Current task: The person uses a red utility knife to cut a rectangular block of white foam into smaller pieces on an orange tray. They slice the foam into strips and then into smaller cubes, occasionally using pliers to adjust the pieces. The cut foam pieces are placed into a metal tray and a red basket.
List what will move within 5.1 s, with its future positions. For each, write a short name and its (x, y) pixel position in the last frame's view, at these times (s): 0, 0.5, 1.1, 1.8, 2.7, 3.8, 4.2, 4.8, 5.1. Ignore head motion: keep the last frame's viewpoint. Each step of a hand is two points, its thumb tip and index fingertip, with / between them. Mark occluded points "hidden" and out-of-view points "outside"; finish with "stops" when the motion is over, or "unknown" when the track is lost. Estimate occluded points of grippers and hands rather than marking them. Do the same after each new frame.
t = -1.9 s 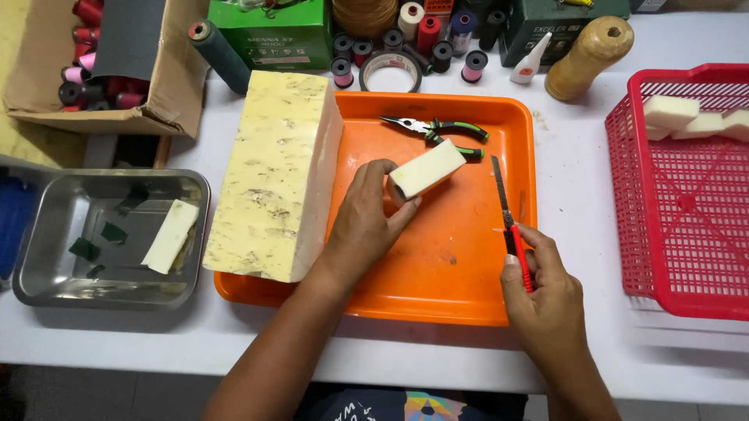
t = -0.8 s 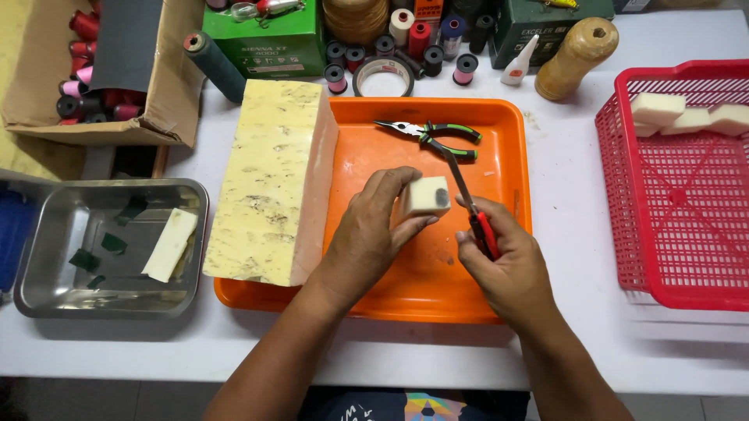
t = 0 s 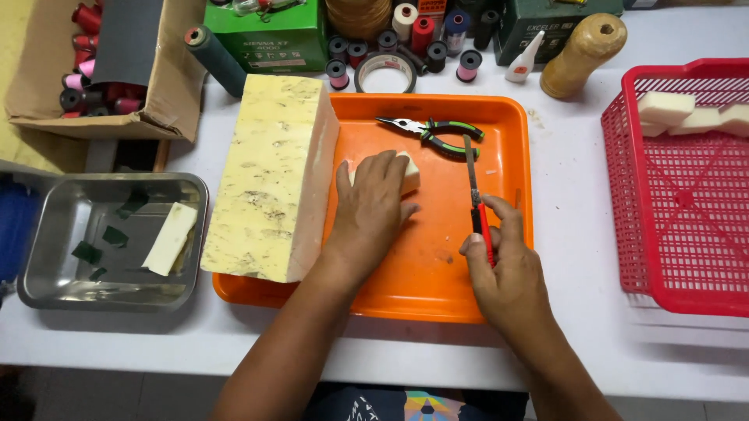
red utility knife: (479, 210) (429, 210) (410, 196) (413, 196) (411, 191) (403, 183) (405, 184) stops
left hand: (414, 211)/(405, 162) (399, 189)/(402, 189) (394, 189)/(397, 191) (400, 189)/(402, 185) (391, 191)/(399, 191) (389, 190)/(396, 192) (397, 193)/(401, 185) (400, 193)/(402, 184) (403, 197)/(403, 189)
right hand: (479, 239)/(482, 202) (434, 253)/(433, 213) (424, 251)/(423, 212) (426, 254)/(424, 213) (425, 250)/(422, 211) (424, 244)/(419, 207) (425, 240)/(419, 213) stops

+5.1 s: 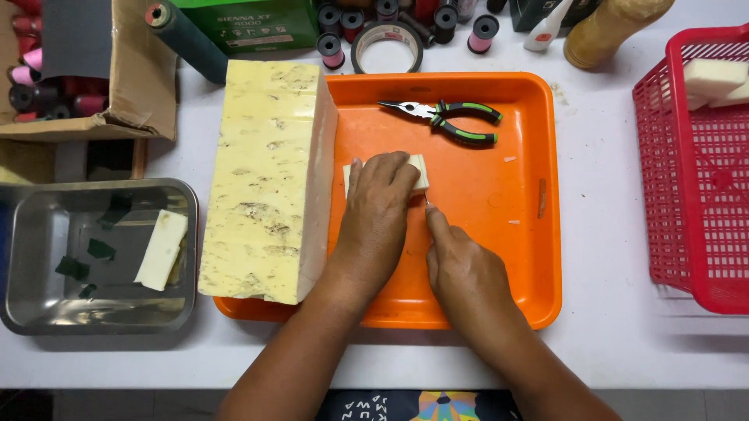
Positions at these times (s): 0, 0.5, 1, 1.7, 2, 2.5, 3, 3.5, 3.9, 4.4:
small white foam block: (403, 174) (404, 176) (406, 171) (411, 167) (408, 160) (408, 160) (406, 158) (383, 169) stops
red utility knife: (427, 203) (425, 209) (427, 211) (438, 203) (438, 201) (433, 197) (434, 270) stops
left hand: (415, 195)/(415, 187) (415, 195)/(415, 188) (417, 194)/(417, 177) (413, 189)/(410, 152) (413, 179)/(406, 142) (413, 177)/(406, 140) (412, 181)/(395, 140) (437, 219)/(440, 201) (441, 238)/(426, 237) (446, 238)/(426, 244)
right hand: (439, 243)/(429, 213) (439, 247)/(429, 221) (438, 245)/(430, 219) (445, 245)/(440, 214) (442, 242)/(437, 210) (439, 234)/(432, 206) (469, 203)/(473, 176) (446, 145)/(466, 110) (462, 150)/(468, 116) (467, 144)/(465, 112)

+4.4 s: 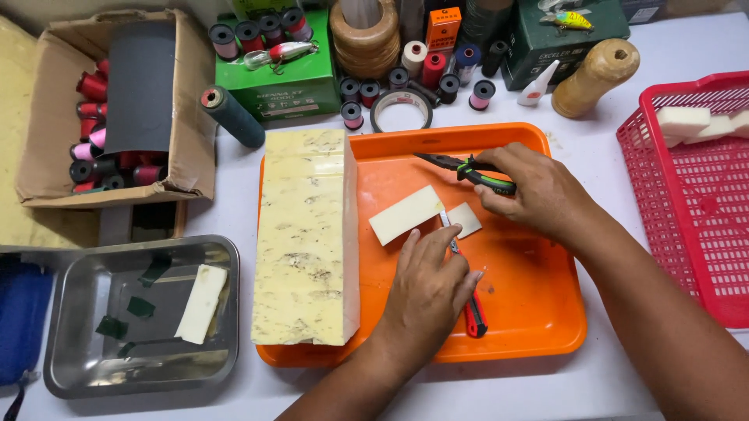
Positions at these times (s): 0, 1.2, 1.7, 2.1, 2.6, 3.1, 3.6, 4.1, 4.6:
green and black pliers: (467, 170) (565, 121) (578, 154) (568, 151) (593, 168) (444, 83) (444, 91) outside (689, 18)
left hand: (475, 275)/(458, 282) (486, 282)/(471, 284) (481, 279)/(471, 283) (481, 279)/(468, 284) (480, 281)/(467, 282) (476, 286)/(465, 283) (484, 294)/(469, 293) (471, 279)/(466, 282) (477, 273)/(466, 278)
right hand: (483, 189)/(478, 163) (569, 147)/(581, 110) (571, 169)/(587, 154) (557, 171)/(576, 143) (590, 201)/(623, 158) (473, 113)/(476, 53) (470, 127)/(458, 62) (663, 25)/(689, 12) (674, 51)/(716, 29)

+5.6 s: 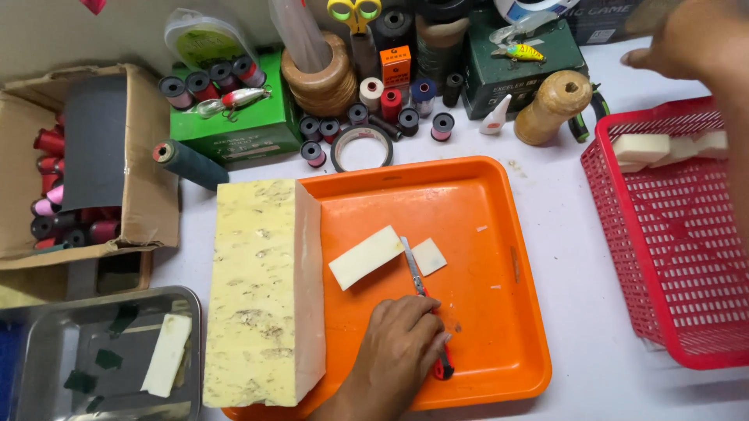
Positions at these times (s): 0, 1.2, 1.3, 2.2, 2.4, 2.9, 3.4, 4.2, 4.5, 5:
small white foam block: (366, 257) (371, 251) (371, 256) (383, 294) (362, 311) (362, 311) (362, 311) (408, 270) (404, 256) (403, 251)
red utility knife: (431, 313) (423, 309) (423, 315) (423, 350) (423, 350) (423, 350) (418, 319) (491, 282) (496, 289) (492, 295)
thin square white foam slice: (428, 256) (428, 256) (428, 256) (432, 256) (424, 315) (154, 325) (157, 331) stops
left hand: (446, 332)/(435, 335) (371, 281)/(348, 248) (372, 285)/(348, 252) (402, 310)/(383, 276) (405, 350)/(400, 339) (137, 351)/(127, 350) (222, 413)/(220, 368) (397, 296)/(390, 260) (408, 285)/(388, 238) (380, 277)/(390, 241)
right hand: (624, 60)/(677, 65) (437, 341)/(434, 289) (437, 342)/(434, 287) (441, 268)/(441, 267) (442, 331)/(423, 319) (452, 319)/(438, 306) (413, 342)/(438, 314) (498, 318)/(502, 267) (506, 312)/(498, 278) (508, 326)/(499, 284)

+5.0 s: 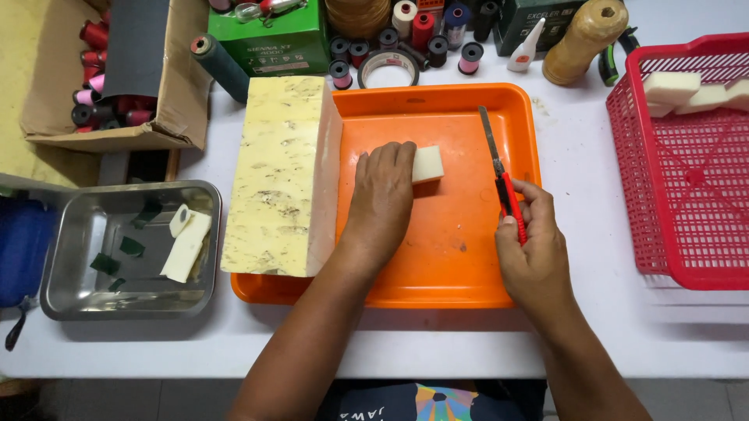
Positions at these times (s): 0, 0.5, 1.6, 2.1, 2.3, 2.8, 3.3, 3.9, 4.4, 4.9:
small white foam block: (419, 166) (416, 165) (407, 165) (408, 165) (407, 166) (406, 166) (405, 166) (404, 166) (404, 163) (411, 162)
red utility knife: (503, 187) (479, 197) (414, 189) stops
left hand: (393, 191)/(408, 152) (410, 192)/(400, 135) (398, 223)/(403, 175) (399, 223)/(404, 176) (399, 222)/(404, 175) (398, 223)/(403, 176) (401, 225)/(401, 178) (390, 225)/(391, 188) (396, 214)/(397, 173) (398, 213)/(402, 167)
right hand: (515, 224)/(510, 188) (483, 227)/(485, 215) (428, 240)/(418, 194) stops

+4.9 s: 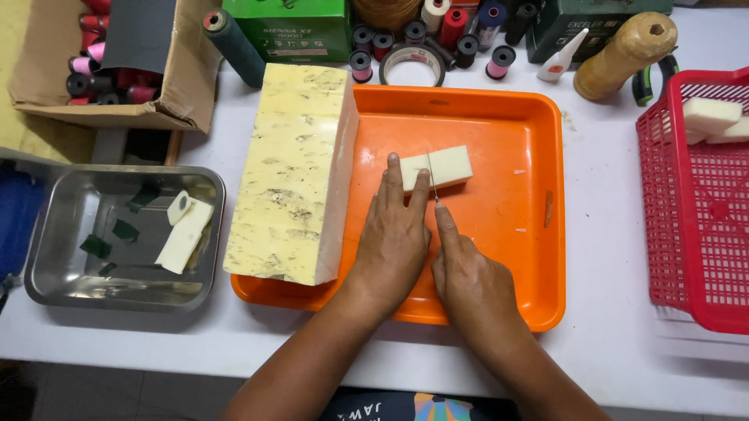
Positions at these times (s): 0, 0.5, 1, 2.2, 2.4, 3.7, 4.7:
small white foam block: (433, 170) (433, 170) (432, 170) (432, 170) (436, 170) (460, 174) (453, 174)
red utility knife: (438, 201) (439, 196) (439, 198) (439, 196) (439, 195) (484, 208) (464, 206)
left hand: (414, 221)/(423, 173) (412, 218)/(421, 172) (419, 223)/(425, 171) (416, 224)/(425, 171) (406, 210)/(414, 155) (446, 193)/(447, 168) (440, 191)/(440, 171)
right hand: (447, 255)/(439, 206) (442, 250)/(443, 205) (443, 252)/(442, 207) (448, 247)/(440, 200) (450, 246)/(441, 200) (487, 265)/(490, 219) (468, 262)/(469, 217)

